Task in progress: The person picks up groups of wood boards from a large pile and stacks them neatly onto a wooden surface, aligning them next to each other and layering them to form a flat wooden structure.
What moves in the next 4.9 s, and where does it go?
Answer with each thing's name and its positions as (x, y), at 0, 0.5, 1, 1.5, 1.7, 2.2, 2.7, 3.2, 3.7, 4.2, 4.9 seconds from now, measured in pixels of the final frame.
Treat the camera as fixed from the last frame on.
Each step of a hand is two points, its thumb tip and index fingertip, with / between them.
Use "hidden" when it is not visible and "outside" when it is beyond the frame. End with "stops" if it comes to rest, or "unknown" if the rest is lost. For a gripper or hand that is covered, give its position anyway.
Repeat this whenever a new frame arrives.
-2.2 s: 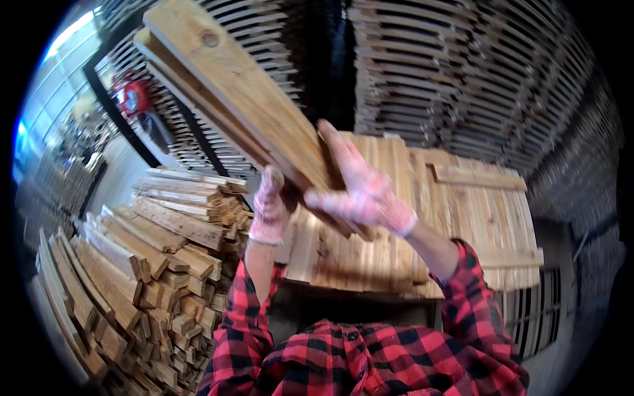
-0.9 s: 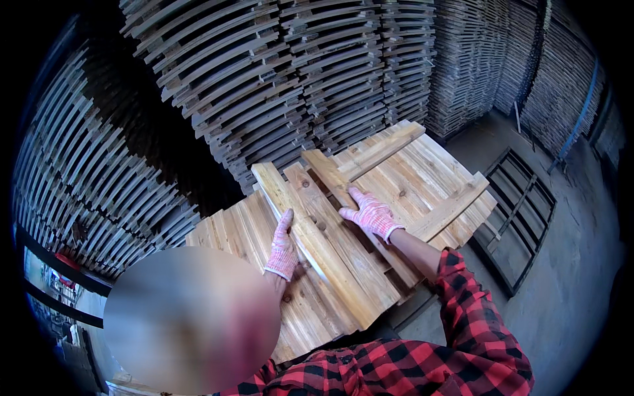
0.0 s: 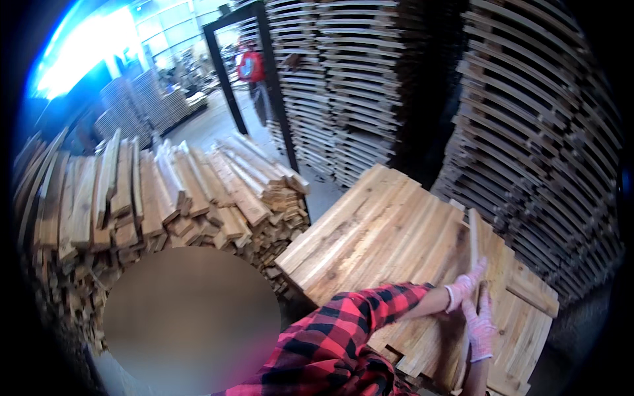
bundle of wood boards: (117, 178) (117, 178) (117, 178) (117, 178) (123, 177) (156, 172) (179, 204) (288, 159) (464, 209) (474, 321) (511, 340)
left hand: (488, 263)/(484, 274) (410, 271)/(414, 255) (156, 247)/(162, 236) (128, 254)/(134, 247) (131, 244)/(139, 237) (164, 212)/(162, 207) (180, 251)/(185, 238) (283, 173)/(304, 156) (448, 194)/(460, 191) (489, 279)/(489, 283) (517, 297)/(515, 308)
right hand: (478, 304)/(493, 288) (493, 317)/(509, 303) unknown

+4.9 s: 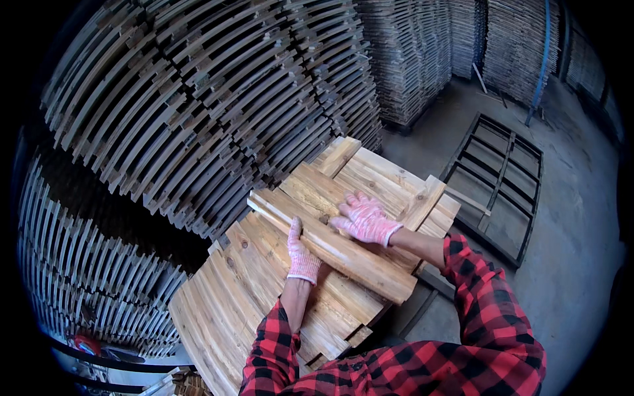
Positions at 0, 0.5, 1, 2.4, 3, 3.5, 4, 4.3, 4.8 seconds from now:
bundle of wood boards: (332, 243) (340, 229) (382, 185) hidden hidden hidden (363, 199) stops
bundle of wood boards: hidden hidden hidden hidden hidden hidden (115, 347) (174, 330) (303, 273)
left hand: (297, 218)/(315, 213) (302, 211)/(323, 212) (379, 256)/(353, 223) unknown
right hand: (334, 226)/(338, 207) (361, 200)/(362, 184) (385, 172)/(381, 157) unknown

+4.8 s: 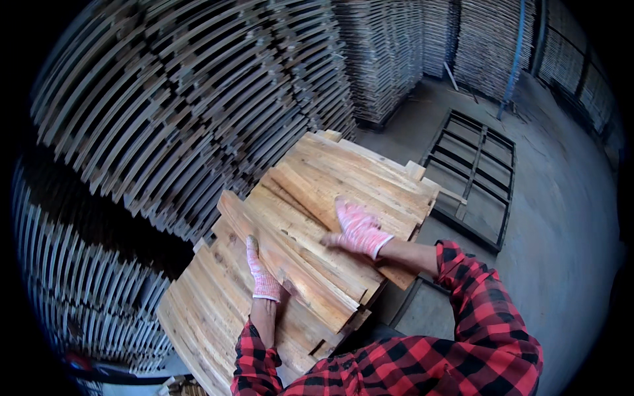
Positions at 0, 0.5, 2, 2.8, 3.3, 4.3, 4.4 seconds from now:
bundle of wood boards: (302, 252) (295, 253) (209, 315) (195, 289) (197, 279) (194, 275) (194, 275)
wood board: hidden (341, 226) (319, 199) (297, 174) (284, 172) (269, 192) (269, 192)
wood board: hidden hidden hidden (246, 331) (246, 331) (260, 348) (273, 355)
wood board: hidden hidden hidden (370, 221) (370, 221) (378, 217) (383, 224)
left hand: (249, 239)/(265, 228) (254, 237)/(268, 228) (202, 331)/(210, 315) (203, 311)/(184, 288) (206, 285)/(192, 265) (265, 360)/(240, 338) (278, 368)/(253, 345)
right hand: (330, 235)/(342, 202) (376, 157)/(377, 139) (362, 207)/(329, 176) (322, 177)/(292, 162) (301, 181)/(275, 169) (388, 237)/(359, 224) (392, 242)/(363, 231)

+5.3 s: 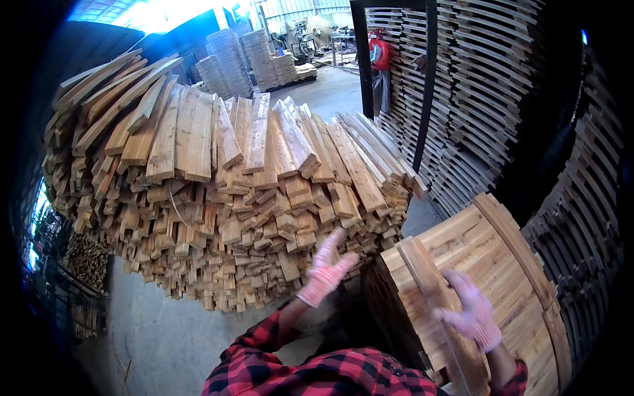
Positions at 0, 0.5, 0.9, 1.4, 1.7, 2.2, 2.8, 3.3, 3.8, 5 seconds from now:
bundle of wood boards: (295, 141) (291, 136) (309, 144) (313, 203) (425, 202) (570, 225) (464, 253) (454, 246) (446, 243) hidden
left hand: (356, 257)/(343, 229) (320, 175)/(329, 178) (341, 154)/(354, 162) (327, 193)/(351, 182) (441, 214)/(442, 199) (555, 258)/(554, 211) (477, 248)/(474, 215) (463, 237)/(464, 207) (470, 241)/(465, 241) (255, 189)/(225, 194)
right hand: (433, 317)/(448, 275) (306, 150)/(326, 142) (342, 143)/(341, 156) (412, 246)/(410, 244) (484, 323)/(491, 272) (524, 266)/(562, 236) (515, 326)/(540, 321) (462, 244)/(484, 248) (506, 321)/(529, 314) (261, 173)/(273, 144)

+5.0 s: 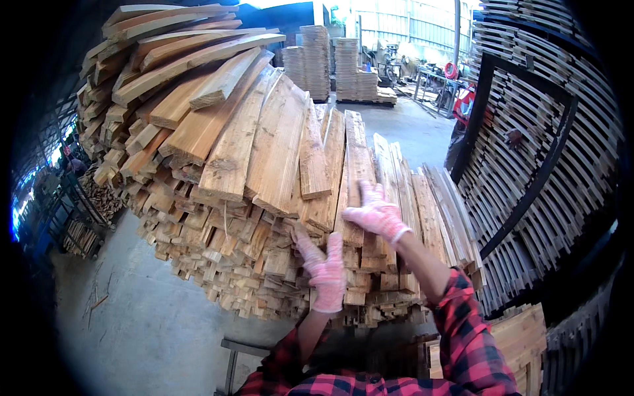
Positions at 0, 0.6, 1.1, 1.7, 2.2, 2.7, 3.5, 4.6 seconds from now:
bundle of wood boards: (357, 178) (373, 167) (387, 177) (412, 242) (493, 305) (581, 335) hidden hidden
left hand: (337, 235)/(296, 223) (386, 186)/(359, 164) (399, 201)/(373, 195) (389, 276)/(415, 273) (456, 341)/(474, 304) (542, 383)/(557, 356) outside (508, 327)/(501, 326)
right hand: (345, 213)/(367, 181) (398, 194)/(391, 194) (410, 191)/(398, 196) (383, 336)/(378, 321) outside/(488, 374) (538, 388)/(557, 364) unknown

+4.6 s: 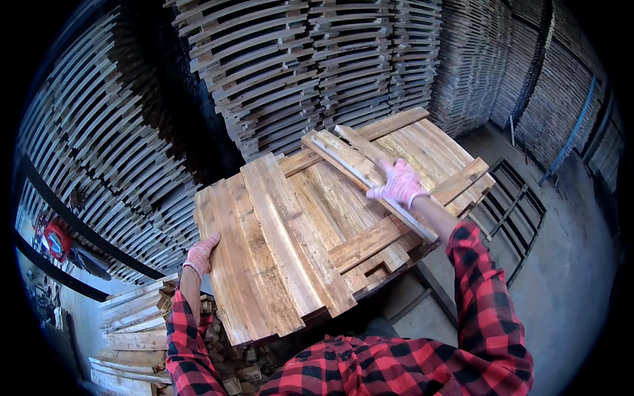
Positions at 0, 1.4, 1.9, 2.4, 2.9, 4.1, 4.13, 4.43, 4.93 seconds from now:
bundle of wood boards: (369, 183) (387, 175) (406, 170) (339, 214) (329, 223) hidden hidden hidden hidden
left hand: (219, 232)/(222, 237) (219, 234)/(221, 237) (219, 234)/(222, 240) (219, 236)/(220, 237) (306, 349)/(303, 345) outside outside unknown
right hand: (373, 190)/(385, 160) (376, 188)/(377, 168) (400, 171)/(404, 153) (352, 192)/(357, 174) (346, 201)/(344, 173) (282, 244)/(262, 206) (266, 261)/(239, 224) outside unknown

